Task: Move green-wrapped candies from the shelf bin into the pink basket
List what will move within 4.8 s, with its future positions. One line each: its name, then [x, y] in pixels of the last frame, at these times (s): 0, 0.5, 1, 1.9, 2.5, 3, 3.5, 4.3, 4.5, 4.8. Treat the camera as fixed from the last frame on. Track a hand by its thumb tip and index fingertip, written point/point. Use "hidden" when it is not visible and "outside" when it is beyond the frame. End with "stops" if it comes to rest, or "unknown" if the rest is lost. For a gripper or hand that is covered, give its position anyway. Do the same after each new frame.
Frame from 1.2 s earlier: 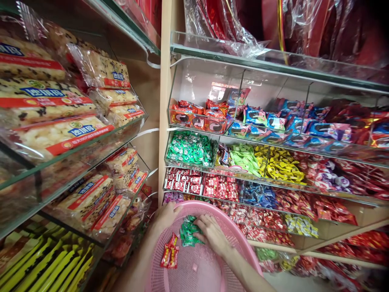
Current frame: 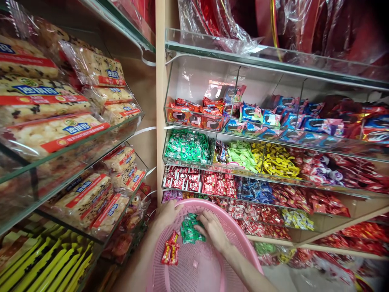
pink plastic basket: [202, 253] [201, 253] [201, 252] [202, 244] [201, 245] [201, 250] [200, 251] [202, 244] [201, 241] [201, 240]
green-wrapped candy: hidden hidden hidden [199, 157] [199, 174] [211, 233] [208, 232] stops
right hand: [195, 226]/[196, 222] [196, 226]/[198, 222] [196, 224]/[197, 217] [200, 158]/[203, 158] [203, 173]/[200, 176] [218, 228]/[214, 229] [214, 231]/[210, 232] [201, 156]/[199, 158] [191, 156]/[196, 150] [193, 155]/[195, 150]

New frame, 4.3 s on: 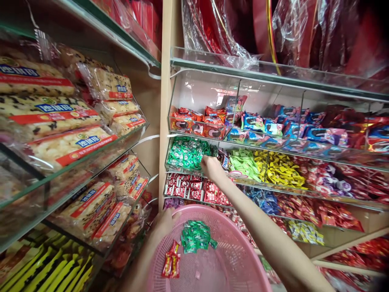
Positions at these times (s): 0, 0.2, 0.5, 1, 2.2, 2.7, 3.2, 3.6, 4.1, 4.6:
pink plastic basket: [205, 257] [204, 254] [204, 253] [204, 254] [202, 263] stops
green-wrapped candy: hidden hidden [196, 161] [198, 156] [218, 237] [211, 242] stops
right hand: [203, 164]/[202, 165] [194, 163]/[199, 157] [196, 163]/[198, 157] [201, 159]/[197, 157] [217, 235]/[215, 237] [220, 246]/[209, 238] [212, 251]/[205, 242] [213, 251]/[206, 236] unknown

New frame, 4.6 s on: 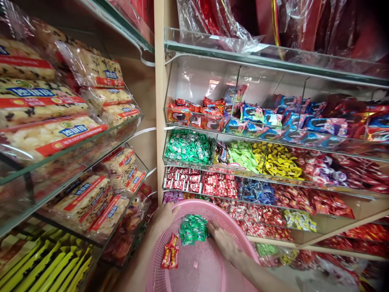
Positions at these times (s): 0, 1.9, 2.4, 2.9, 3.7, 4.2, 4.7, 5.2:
pink plastic basket: [201, 254] [203, 244] [199, 231] [200, 234] [199, 245] [198, 247] [198, 249] [199, 251]
green-wrapped candy: hidden hidden hidden [201, 150] [207, 208] [207, 226] stops
right hand: [213, 236]/[204, 226] [196, 180]/[195, 185] [197, 158]/[199, 154] [203, 153]/[201, 150] [206, 211]/[209, 215] [213, 223]/[208, 224] [213, 228]/[208, 228] [213, 227]/[204, 223]

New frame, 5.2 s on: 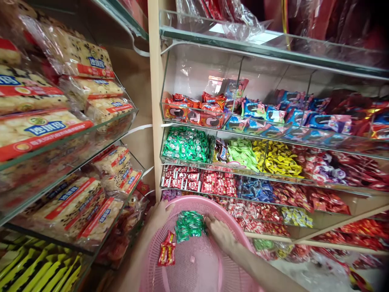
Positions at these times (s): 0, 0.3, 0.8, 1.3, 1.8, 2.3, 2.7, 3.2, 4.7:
pink plastic basket: [198, 251] [199, 251] [199, 253] [202, 253] [204, 253] [207, 255] [208, 256] [207, 257] [206, 251]
green-wrapped candy: [205, 227] [206, 227] [206, 227] [209, 227] [212, 228] [213, 228] [216, 234] [212, 232] hidden
left hand: [172, 204]/[170, 208] [174, 203]/[171, 207] [174, 204]/[171, 208] [177, 204]/[174, 208] [180, 205]/[176, 208] [181, 206]/[178, 208] [182, 207]/[179, 209] [181, 208]/[177, 210] [178, 207]/[176, 211]

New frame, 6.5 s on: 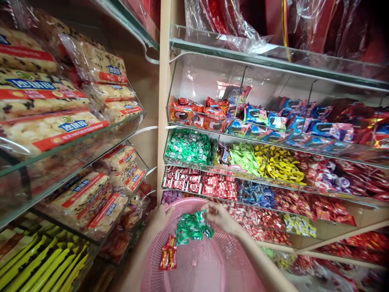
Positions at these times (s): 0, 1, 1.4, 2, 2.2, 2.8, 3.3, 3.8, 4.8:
pink plastic basket: hidden [204, 258] [204, 260] [207, 260] [207, 260] [208, 261] [207, 261] [206, 259] [202, 250]
green-wrapped candy: [201, 215] hidden hidden [209, 243] [209, 243] [212, 246] [209, 243] [208, 239] hidden

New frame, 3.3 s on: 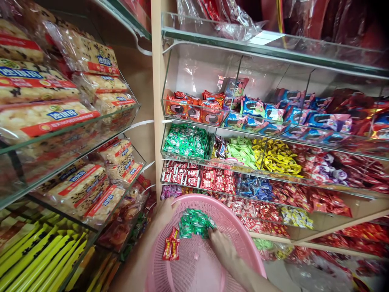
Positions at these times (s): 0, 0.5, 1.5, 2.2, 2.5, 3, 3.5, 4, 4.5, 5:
pink plastic basket: [203, 249] [202, 248] [198, 239] [200, 242] [200, 243] [200, 245] [199, 244] [199, 238] [196, 233] [196, 233]
green-wrapped candy: hidden hidden hidden [197, 148] [202, 150] [207, 214] [206, 217] hidden hidden hidden
left hand: [179, 201]/[175, 204] [178, 201]/[175, 204] [170, 200]/[168, 203] [170, 200]/[167, 205] [171, 200]/[168, 204] [173, 200]/[170, 203] [172, 201]/[170, 205] [171, 200]/[169, 203] [167, 200]/[166, 204] [167, 199]/[166, 202]
right hand: [214, 240]/[206, 232] [208, 235]/[204, 233] [202, 154]/[199, 153] [202, 151]/[198, 150] [204, 149]/[201, 152] [213, 212]/[209, 215] [211, 216]/[206, 216] [199, 157]/[198, 158] [197, 152]/[197, 147] [200, 147]/[199, 145]

